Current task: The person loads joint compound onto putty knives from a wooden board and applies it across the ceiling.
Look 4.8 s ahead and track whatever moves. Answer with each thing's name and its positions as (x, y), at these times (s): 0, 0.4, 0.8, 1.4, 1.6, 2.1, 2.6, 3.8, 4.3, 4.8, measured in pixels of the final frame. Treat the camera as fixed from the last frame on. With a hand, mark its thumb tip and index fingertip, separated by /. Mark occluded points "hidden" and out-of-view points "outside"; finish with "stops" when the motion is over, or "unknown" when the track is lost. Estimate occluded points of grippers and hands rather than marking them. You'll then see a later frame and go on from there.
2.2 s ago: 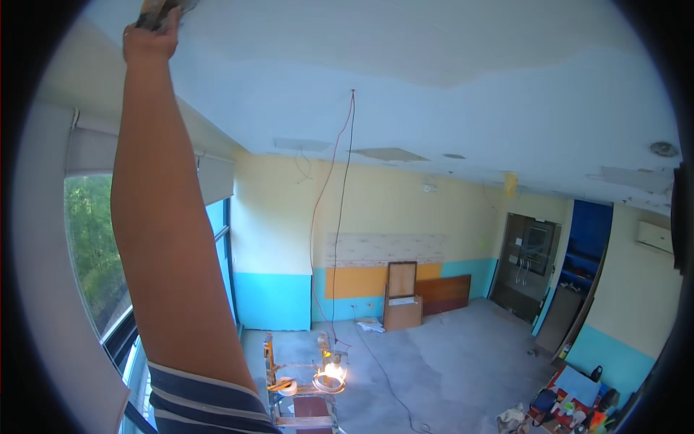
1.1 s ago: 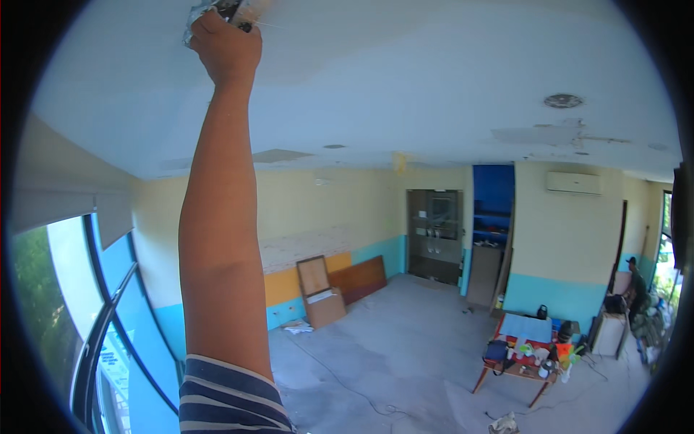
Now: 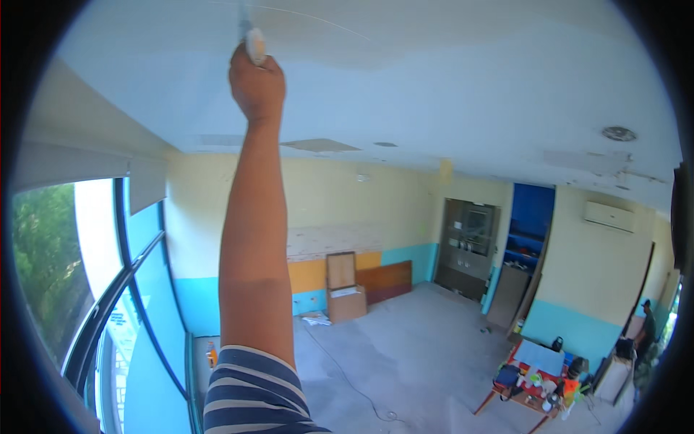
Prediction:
wide putty knife with wooden grip: (250, 36) (138, 14) (239, 12) (381, 63) (407, 75) (478, 281) (494, 425) (456, 420) outside (441, 218)
smaller putty knife with wooden grip: outside outside (487, 430) outside outside (513, 433) outside outside outside outside
left hand: (263, 54)/(249, 42) (155, 29)/(140, 25) (257, 29)/(226, 17) (393, 87)/(382, 67) (413, 97)/(405, 80) (468, 301)/(463, 282) (481, 433)/(493, 423) (453, 409)/(454, 406) outside/(456, 431) (420, 214)/(420, 211)
right hand: outside (488, 431)/(483, 431) outside outside outside (530, 433)/(524, 426) (530, 433)/(521, 429) outside outside outside

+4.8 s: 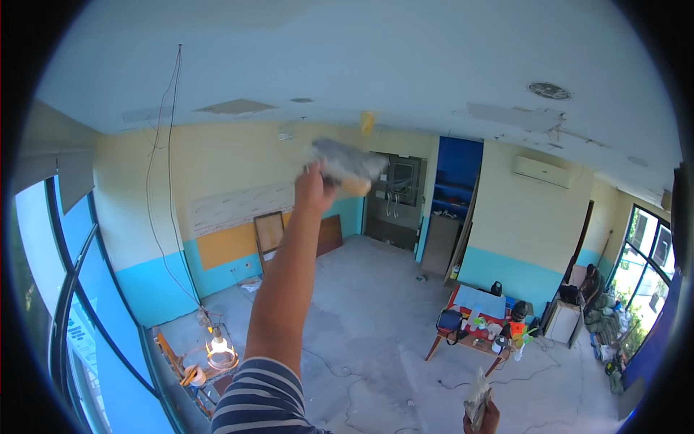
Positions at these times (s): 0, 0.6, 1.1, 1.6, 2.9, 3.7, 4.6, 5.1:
wide putty knife with wooden grip: (347, 165) outside outside hidden (433, 405) (400, 396) hidden hidden
smaller putty knife with wooden grip: (477, 399) (492, 411) (461, 374) (422, 370) (461, 423) (466, 401) (437, 385) (422, 379)
left hand: (324, 162)/(326, 159) outside unknown
right hand: (492, 398)/(484, 391) (494, 422)/(493, 414) (475, 386)/(469, 382) (440, 370)/(430, 364) (476, 413)/(464, 416) (485, 400)/(475, 399) (457, 381)/(443, 376) (441, 380)/(429, 376)

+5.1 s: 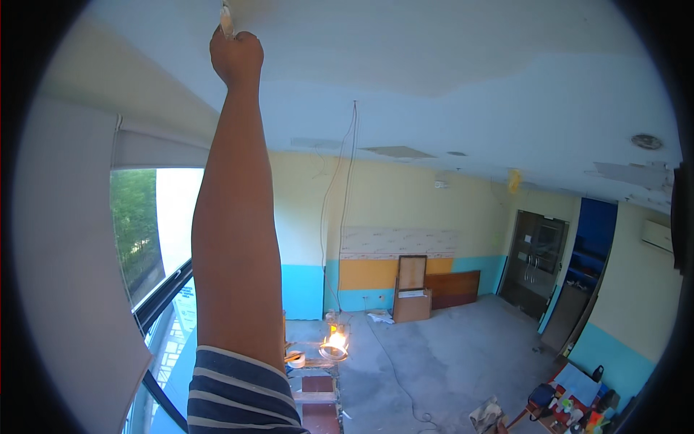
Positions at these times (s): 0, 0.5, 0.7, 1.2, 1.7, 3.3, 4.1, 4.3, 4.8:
wide putty knife with wooden grip: (226, 18) (301, 14) (312, 24) (253, 14) (396, 42) (343, 0) (131, 7) (161, 52) (375, 298)
smaller putty knife with wooden grip: (487, 416) (506, 420) (498, 415) (504, 422) outside outside (498, 418) (490, 422) (479, 427)
left hand: (243, 33)/(231, 28) (327, 22)/(291, 17) (319, 43)/(294, 30) (274, 23)/(252, 19) (425, 47)/(391, 31) (293, 9)/(311, 6) unknown
right hand: (501, 422)/(494, 415) outside/(507, 433) (512, 428)/(506, 427) (514, 431)/(510, 427) outside outside (510, 429)/(503, 431) (503, 430)/(497, 433) (493, 424)/(487, 422)

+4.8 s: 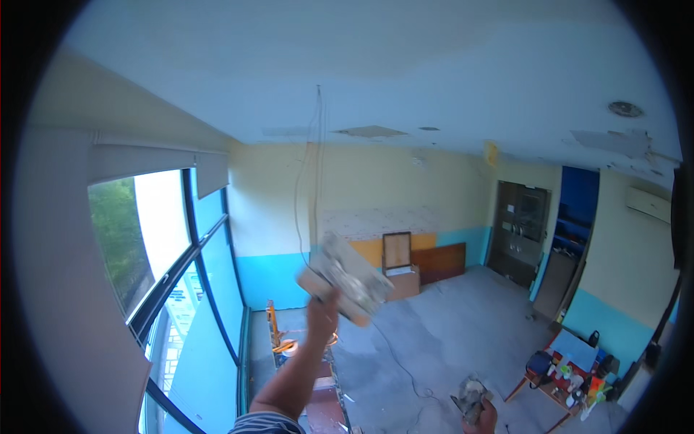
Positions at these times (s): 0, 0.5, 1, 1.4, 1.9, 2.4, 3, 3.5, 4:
wide putty knife with wooden grip: (346, 279) (448, 388) (443, 404) (465, 426) (472, 432) (493, 407) outside (466, 403) (450, 416)
smaller putty knife with wooden grip: (471, 398) (478, 392) (510, 405) (524, 412) outside outside outside outside outside
left hand: (335, 291)/(336, 284) (433, 403)/(443, 387) (438, 415)/(433, 410) (454, 411)/(468, 412) (470, 417)/(487, 418) (469, 422)/(481, 409) outside (464, 386)/(470, 393) (452, 402)/(458, 405)
right hand: (484, 395)/(478, 392) (490, 391)/(483, 388) (528, 406)/(521, 398) (525, 426)/(534, 413) outside outside outside outside outside

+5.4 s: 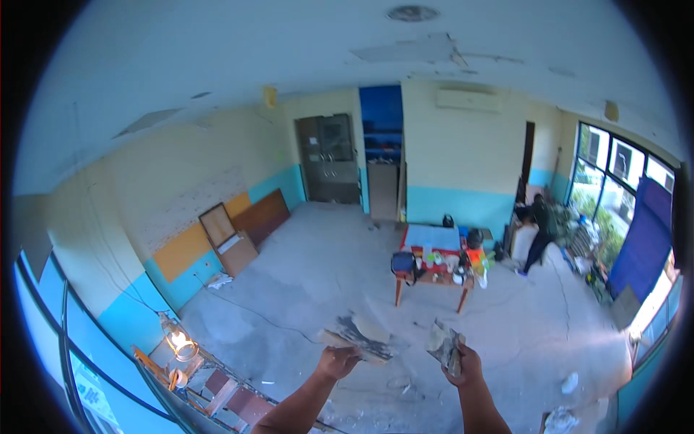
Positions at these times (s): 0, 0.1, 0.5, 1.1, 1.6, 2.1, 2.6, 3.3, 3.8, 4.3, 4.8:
wide putty knife with wooden grip: (357, 339) (344, 305) (194, 101) outside outside hidden hidden hidden hidden hidden outside
smaller putty knife with wooden grip: (445, 346) (443, 344) (458, 346) (481, 353) (488, 358) (474, 347) (428, 324) (375, 330) (398, 339) (444, 352) (467, 389)
left hand: (359, 353)/(357, 347) (343, 326)/(340, 314) (215, 124)/(200, 118) outside outside unknown
right hand: (460, 340)/(451, 336) (457, 339)/(449, 335) (472, 343)/(466, 341) (493, 356)/(487, 354) (502, 368)/(499, 372) (488, 356)/(486, 360) (446, 329)/(442, 328) (392, 327)/(387, 328) (414, 338)/(412, 340) (457, 358)/(451, 354) (477, 394)/(475, 389)

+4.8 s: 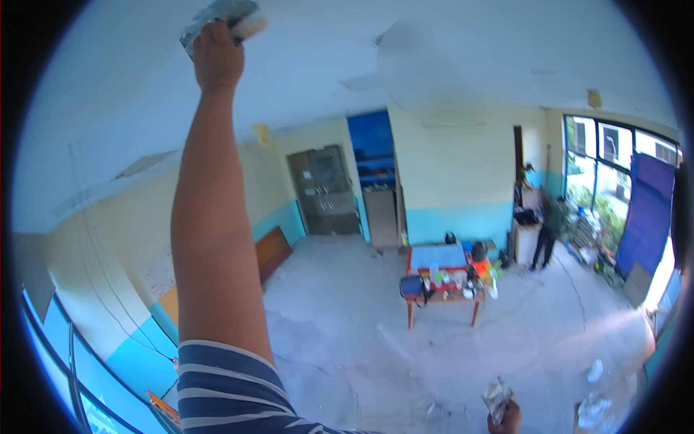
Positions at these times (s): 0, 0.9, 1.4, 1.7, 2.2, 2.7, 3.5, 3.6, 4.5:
wide putty knife with wooden grip: (222, 24) (432, 388) (414, 399) (370, 423) outside outside (434, 412) (450, 407) (407, 348)
smaller putty knife with wooden grip: (497, 398) (462, 370) (471, 383) (490, 382) (488, 383) (479, 391) (514, 358) (514, 356) (498, 373)
left hand: (234, 38)/(223, 23) (430, 408)/(433, 389) (414, 412)/(416, 397) outside/(368, 433) outside outside (418, 408)/(428, 403) (429, 405)/(441, 398) (381, 349)/(394, 331)
right hand: (508, 401)/(504, 396) (471, 363)/(458, 358) (482, 374)/(468, 373) (502, 374)/(488, 371) (502, 377)/(490, 372) (495, 384)/(483, 380) (527, 359)/(519, 350) (522, 369)/(521, 356) (498, 382)/(497, 373)

